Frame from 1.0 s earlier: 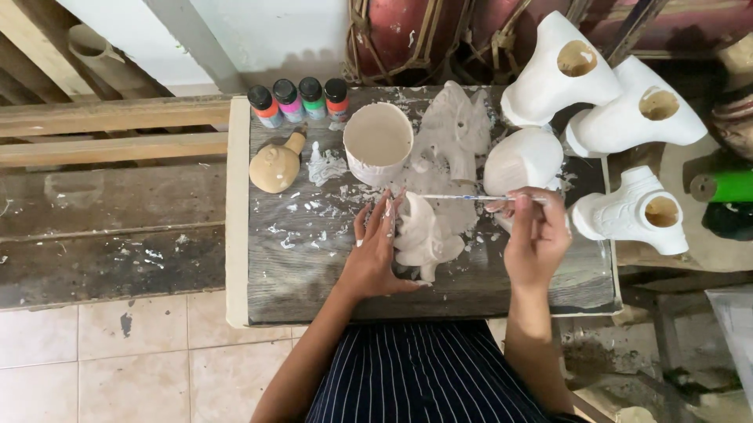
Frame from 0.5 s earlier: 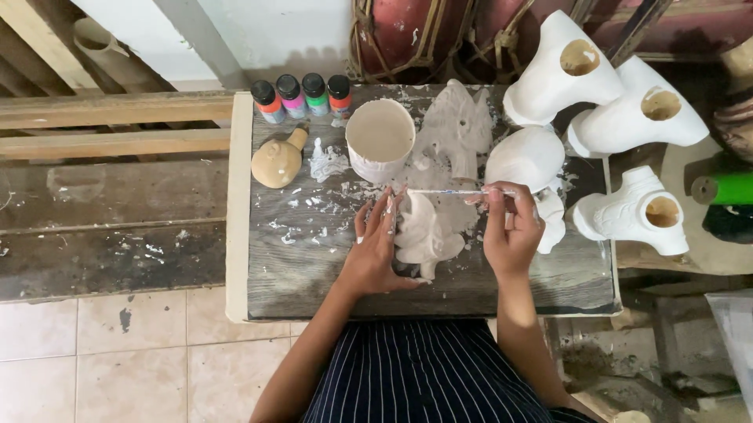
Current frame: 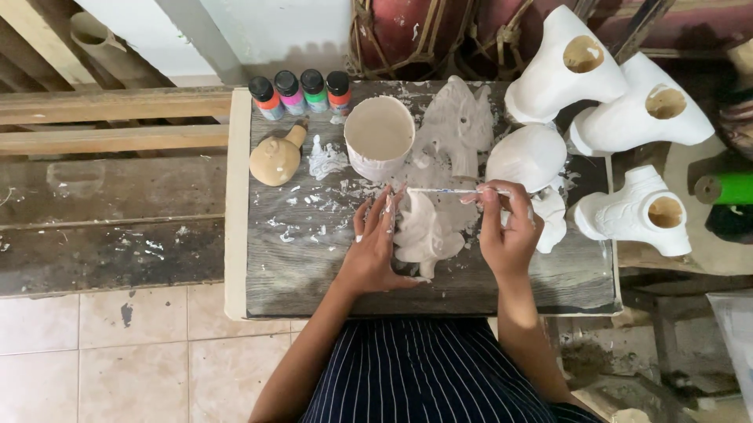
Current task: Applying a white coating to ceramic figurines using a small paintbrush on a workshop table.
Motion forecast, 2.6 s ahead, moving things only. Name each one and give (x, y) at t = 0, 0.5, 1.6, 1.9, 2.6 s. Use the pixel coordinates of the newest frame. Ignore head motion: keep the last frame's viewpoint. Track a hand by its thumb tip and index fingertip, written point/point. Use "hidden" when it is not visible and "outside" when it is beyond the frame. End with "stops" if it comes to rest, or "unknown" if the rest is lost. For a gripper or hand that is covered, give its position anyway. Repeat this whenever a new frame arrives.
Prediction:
small thin paintbrush: (465, 190) (464, 190) (473, 193) (483, 205) (471, 199)
right hand: (492, 189)/(483, 192) (487, 190)/(479, 192) (506, 193)/(496, 195) (520, 207)/(507, 209) (487, 197)/(477, 198)

